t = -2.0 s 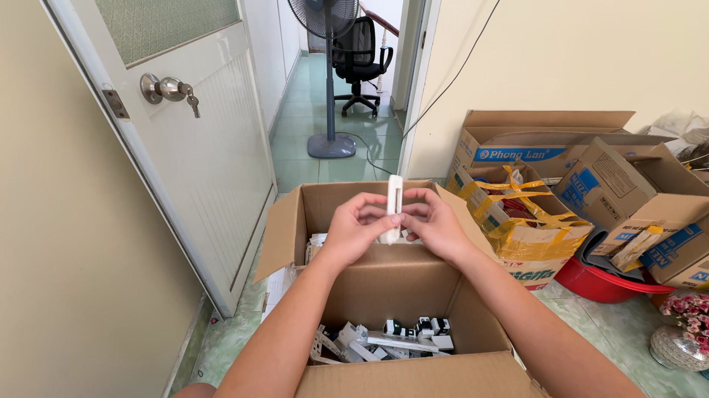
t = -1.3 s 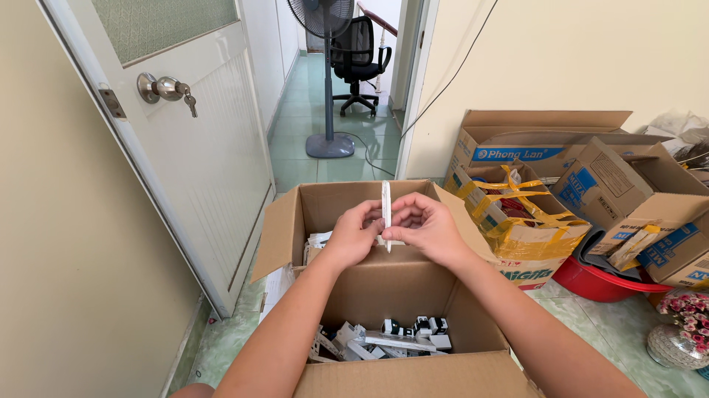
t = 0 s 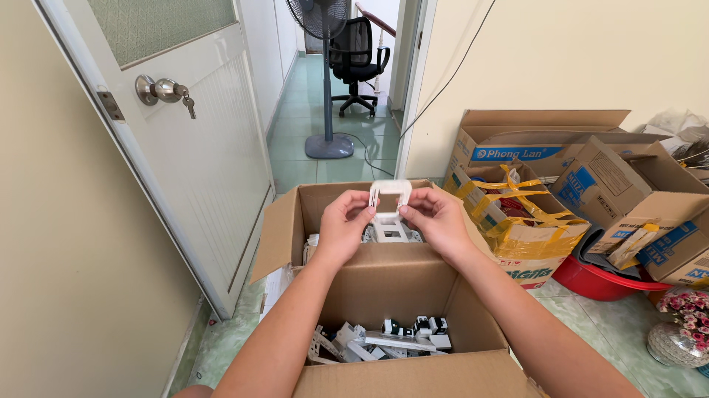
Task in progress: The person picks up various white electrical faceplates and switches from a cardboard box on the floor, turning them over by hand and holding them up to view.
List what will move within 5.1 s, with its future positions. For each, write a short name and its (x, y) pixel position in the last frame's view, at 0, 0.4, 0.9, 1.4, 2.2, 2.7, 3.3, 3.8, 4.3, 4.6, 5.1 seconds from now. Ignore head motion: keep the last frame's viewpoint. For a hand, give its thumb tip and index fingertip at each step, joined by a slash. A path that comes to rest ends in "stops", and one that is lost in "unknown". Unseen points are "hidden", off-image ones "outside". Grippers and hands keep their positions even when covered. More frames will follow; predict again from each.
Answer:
left hand: (374, 209)/(375, 196) (372, 210)/(375, 198) (372, 202)/(374, 196) (372, 202)/(374, 198) (393, 217)/(380, 197) (379, 218)/(380, 200) (367, 205)/(370, 199) (373, 215)/(369, 196) stops
right hand: (398, 211)/(401, 198) (398, 210)/(401, 198) (402, 211)/(396, 193) (408, 202)/(398, 198) (396, 217)/(401, 196) (383, 231)/(389, 206) (404, 204)/(396, 200) (396, 214)/(400, 193) (398, 213)/(402, 195) (404, 219)/(394, 198) (395, 216)/(394, 201)

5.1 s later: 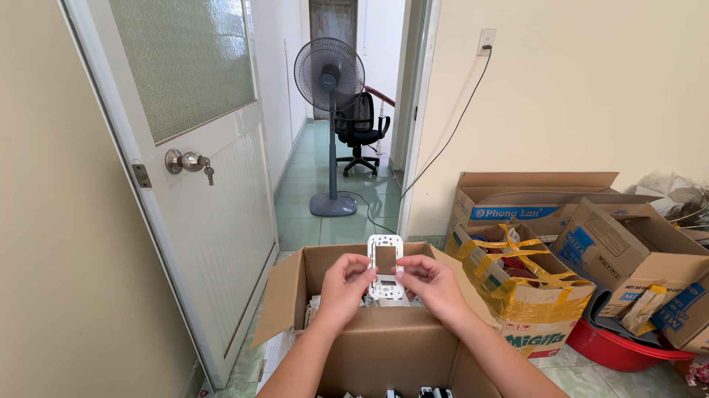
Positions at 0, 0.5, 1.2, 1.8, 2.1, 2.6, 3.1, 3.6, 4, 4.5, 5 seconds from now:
white circuit breaker with blue switch: hidden hidden hidden hidden hidden hidden (368, 332) (385, 270) (383, 269) (385, 271) (390, 274)
left hand: (374, 272)/(370, 261) (396, 289)/(393, 269) (382, 280)/(380, 263) (336, 245)/(337, 252) (349, 255)/(346, 257) (360, 267)/(357, 264) (367, 263)/(364, 266) (405, 297)/(365, 249) (401, 286)/(372, 255) (376, 285)/(382, 267) (384, 272)/(383, 260)
right hand: (395, 278)/(395, 263) (395, 283)/(397, 269) (391, 289)/(395, 267) (381, 284)/(377, 269) (355, 366)/(343, 373) outside (377, 316)/(362, 308) (395, 266)/(399, 256) (383, 283)/(386, 260) (403, 264)/(390, 259) (386, 293)/(388, 264)

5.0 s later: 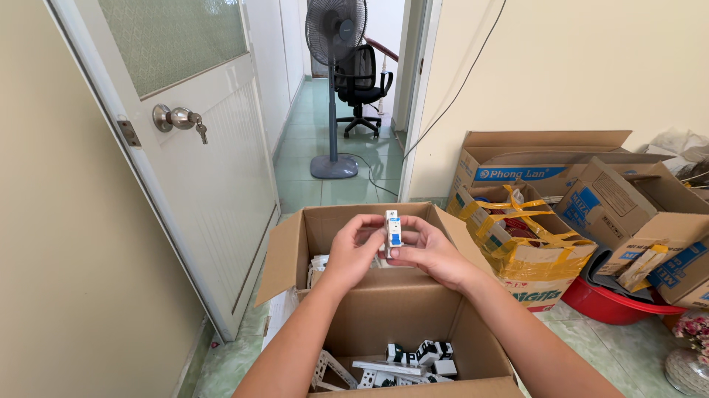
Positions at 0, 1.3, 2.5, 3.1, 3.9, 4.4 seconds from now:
left hand: (386, 232)/(385, 221) (409, 261)/(384, 215) (410, 263)/(389, 213) (401, 267)/(392, 212) (402, 243)/(385, 216) (391, 240)/(382, 227)
right hand: (389, 254)/(391, 224) (390, 265)/(393, 213) (389, 270)/(391, 216) (384, 248)/(382, 227) (387, 269)/(393, 207) (392, 264)/(394, 209)

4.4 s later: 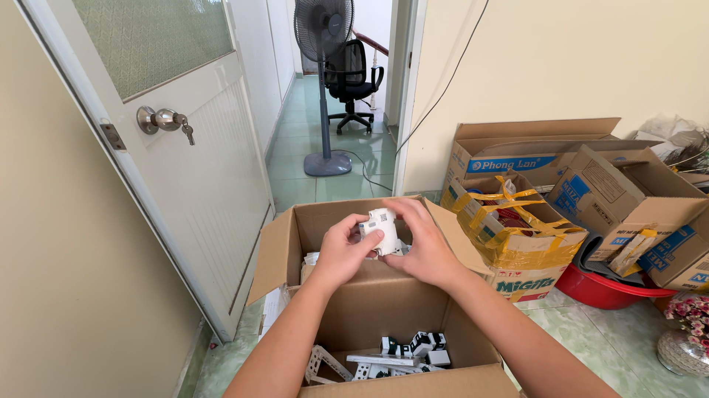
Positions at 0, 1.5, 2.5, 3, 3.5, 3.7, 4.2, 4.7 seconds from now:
left hand: (382, 235)/(373, 221) (393, 243)/(381, 229) (377, 248)/(374, 215) (404, 247)/(394, 223) (404, 249)/(395, 232) (403, 247)/(398, 244) (405, 243)/(395, 227) (404, 244)/(395, 233)

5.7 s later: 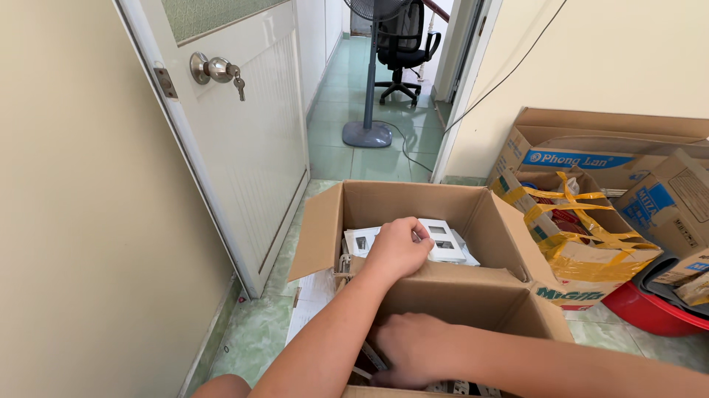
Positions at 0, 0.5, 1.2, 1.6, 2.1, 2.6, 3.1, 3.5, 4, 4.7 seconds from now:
white plastic switch mounting frame: hidden hidden (460, 238) (431, 195) (440, 197) (447, 210) (445, 198) (449, 202) stops
left hand: (427, 241)/(428, 244) (434, 245)/(431, 247) (438, 211)/(448, 226) (420, 202)/(425, 191) (427, 207)/(423, 190) (421, 208)/(432, 199) (427, 206)/(431, 195) (420, 196)/(432, 197) (428, 209)/(424, 187) (432, 213)/(427, 192)
right hand: (373, 384)/(378, 347) (362, 356)/(355, 338) (460, 205)/(456, 189) (450, 209)/(450, 191) (450, 208)/(452, 193) (456, 215)/(457, 203) (466, 214)/(461, 195) (463, 209)/(457, 204) (455, 215)/(458, 200) (451, 218)/(452, 202)

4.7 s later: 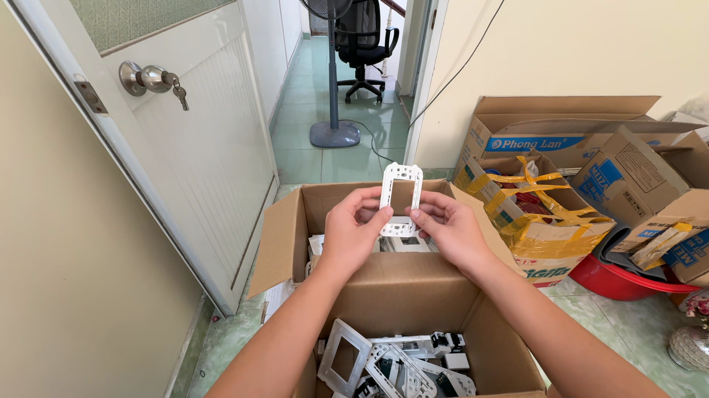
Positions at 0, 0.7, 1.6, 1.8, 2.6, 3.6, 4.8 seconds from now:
white plastic switch mounting frame: (401, 200) (400, 207) (398, 203) (400, 202) (398, 201) (402, 207) (399, 217)
left hand: (389, 210)/(383, 190) (388, 210)/(393, 196) (382, 212)/(382, 193) (377, 211)/(382, 197) (383, 207)/(387, 202) (398, 214)/(390, 194) (390, 215)/(395, 208)
right hand: (410, 213)/(411, 196) (397, 224)/(400, 205) (413, 213)/(418, 190) (412, 212)/(413, 198) (420, 218)/(411, 196) (408, 222)/(413, 204) (400, 229)/(404, 204)

